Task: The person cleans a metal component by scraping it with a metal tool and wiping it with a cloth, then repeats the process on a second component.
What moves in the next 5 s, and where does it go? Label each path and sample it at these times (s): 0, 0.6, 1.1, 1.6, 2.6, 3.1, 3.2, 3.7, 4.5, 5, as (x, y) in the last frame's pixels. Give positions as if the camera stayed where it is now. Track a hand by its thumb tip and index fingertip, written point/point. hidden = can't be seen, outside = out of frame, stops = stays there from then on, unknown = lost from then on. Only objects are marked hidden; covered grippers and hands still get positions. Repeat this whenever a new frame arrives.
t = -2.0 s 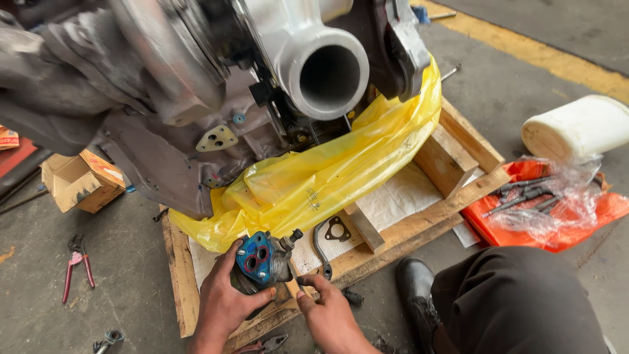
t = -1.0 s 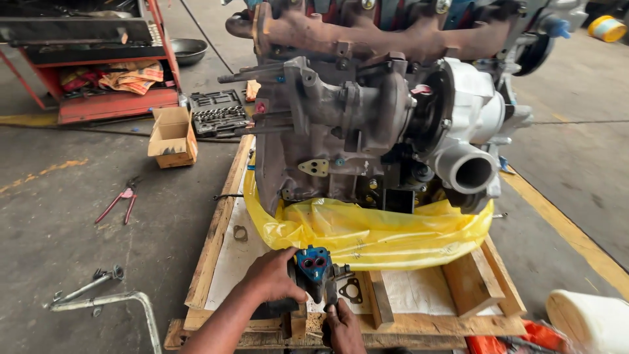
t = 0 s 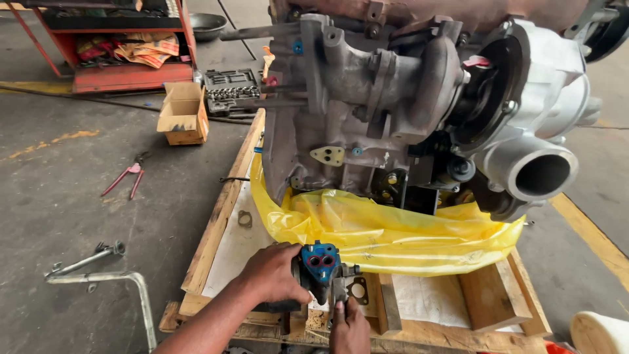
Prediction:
metal pump with blue gasket face: (317, 270) (317, 268) (323, 249) (320, 256) (318, 272) stops
left hand: (305, 299)/(304, 256) (301, 300)/(301, 252) (316, 277)/(310, 229) (313, 282)/(306, 223) (312, 305)/(310, 243) stops

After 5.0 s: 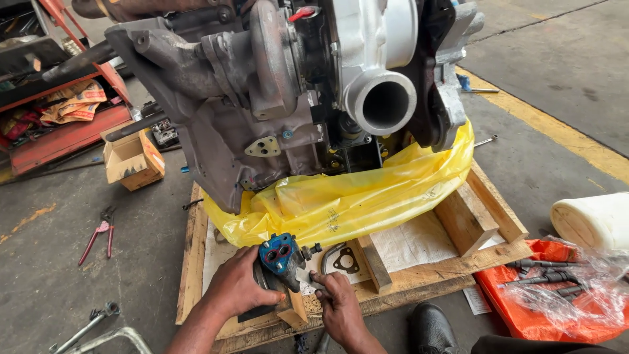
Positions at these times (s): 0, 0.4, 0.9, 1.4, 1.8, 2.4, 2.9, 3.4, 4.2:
flat metal scraper blade: (310, 279) (309, 285) (315, 298) (311, 290) (312, 286) (312, 281) (314, 282) (315, 278) (317, 288)
left hand: (279, 298)/(265, 244) (278, 298)/(265, 243) (282, 307)/(259, 243) (278, 313)/(248, 246) (279, 312)/(248, 246) (279, 309)/(249, 245) (278, 311)/(252, 246) (277, 311)/(253, 243) (276, 310)/(257, 242)
right hand: (316, 292)/(311, 277) (314, 299)/(311, 282) (313, 310)/(314, 291) (309, 300)/(316, 281) (313, 299)/(318, 280) (312, 296)/(315, 276) (314, 297)/(317, 276) (315, 294)/(317, 273) (316, 301)/(318, 282)

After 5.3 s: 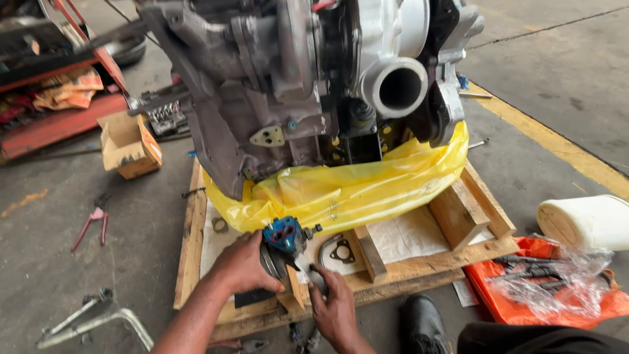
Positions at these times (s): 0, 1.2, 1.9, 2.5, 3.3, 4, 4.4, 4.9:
flat metal scraper blade: (313, 276) (313, 268) (315, 263) (319, 259) (314, 271) (318, 265) (323, 258) (314, 260)
right hand: (313, 291)/(316, 270) (325, 265)/(314, 265) (320, 263)/(321, 264) (324, 262)/(323, 268) (321, 272)/(325, 273) (322, 275)/(329, 270) (330, 277)/(339, 277) (317, 271)/(327, 272)

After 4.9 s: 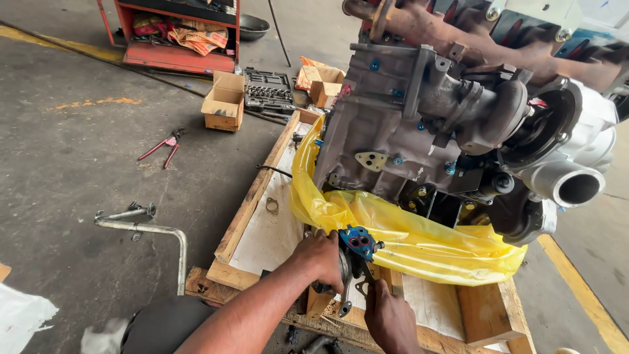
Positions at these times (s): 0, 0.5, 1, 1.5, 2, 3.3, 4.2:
flat metal scraper blade: (369, 276) (369, 272) (369, 271) (403, 268) (395, 267) (393, 256) (371, 268)
left hand: (339, 294)/(329, 229) (342, 296)/(329, 230) (341, 298)/(328, 233) (337, 290)/(328, 231) (355, 286)/(328, 238) (354, 299)/(332, 247) (359, 280)/(335, 227)
right hand: (370, 287)/(374, 293) (367, 279)/(374, 283) (371, 276)/(376, 280) (381, 277)/(383, 284) (366, 263)/(369, 262) (367, 254)/(373, 251) (373, 275)/(369, 275)

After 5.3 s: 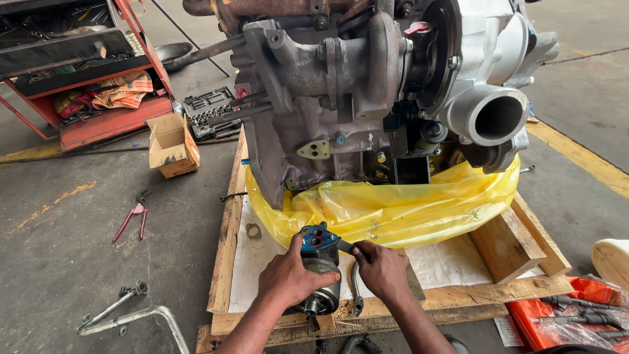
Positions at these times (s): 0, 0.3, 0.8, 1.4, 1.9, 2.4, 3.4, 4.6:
flat metal scraper blade: (349, 248) (348, 248) (351, 248) (351, 252) (351, 254) (356, 254) (350, 261) (346, 261)
left hand: (333, 279)/(302, 233) (333, 282)/(302, 231) (334, 286)/(303, 231) (333, 292)/(308, 232) (335, 294)/(311, 232) stops
right hand: (355, 248)/(355, 250) (355, 250)/(356, 249) (357, 249)/(356, 243) (362, 253)/(356, 245) (355, 258)/(354, 253) (364, 255)/(365, 250) (358, 263)/(361, 258) (352, 260)/(356, 259)

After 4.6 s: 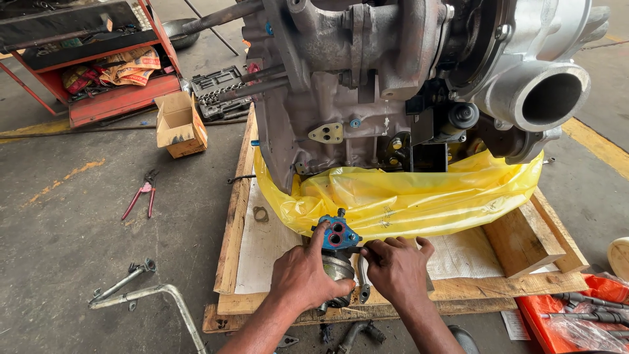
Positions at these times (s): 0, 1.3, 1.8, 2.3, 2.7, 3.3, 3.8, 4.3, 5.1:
metal pump with blue gasket face: (335, 261) (337, 261) (336, 262) (338, 260) (334, 260) (338, 256) (346, 231) (340, 231) (339, 261)
flat metal scraper blade: (357, 250) (358, 252) (362, 249) (360, 247) (382, 235) (385, 229) hidden hidden (390, 246)
left hand: (347, 286)/(320, 220) (348, 284)/(322, 219) (347, 285)/(321, 219) (348, 284)/(320, 219) (350, 284)/(317, 221) (351, 281)/(314, 224) (333, 237)/(330, 213) (348, 251)/(324, 212) (356, 284)/(315, 224)
right hand: (364, 249)/(368, 248) (359, 250)/(365, 246) (368, 255)/(371, 249) (367, 251)/(369, 248) (357, 256)/(365, 254) (352, 243)/(352, 243) (334, 213)/(333, 198) (365, 249)/(362, 246) (372, 263)/(385, 254)

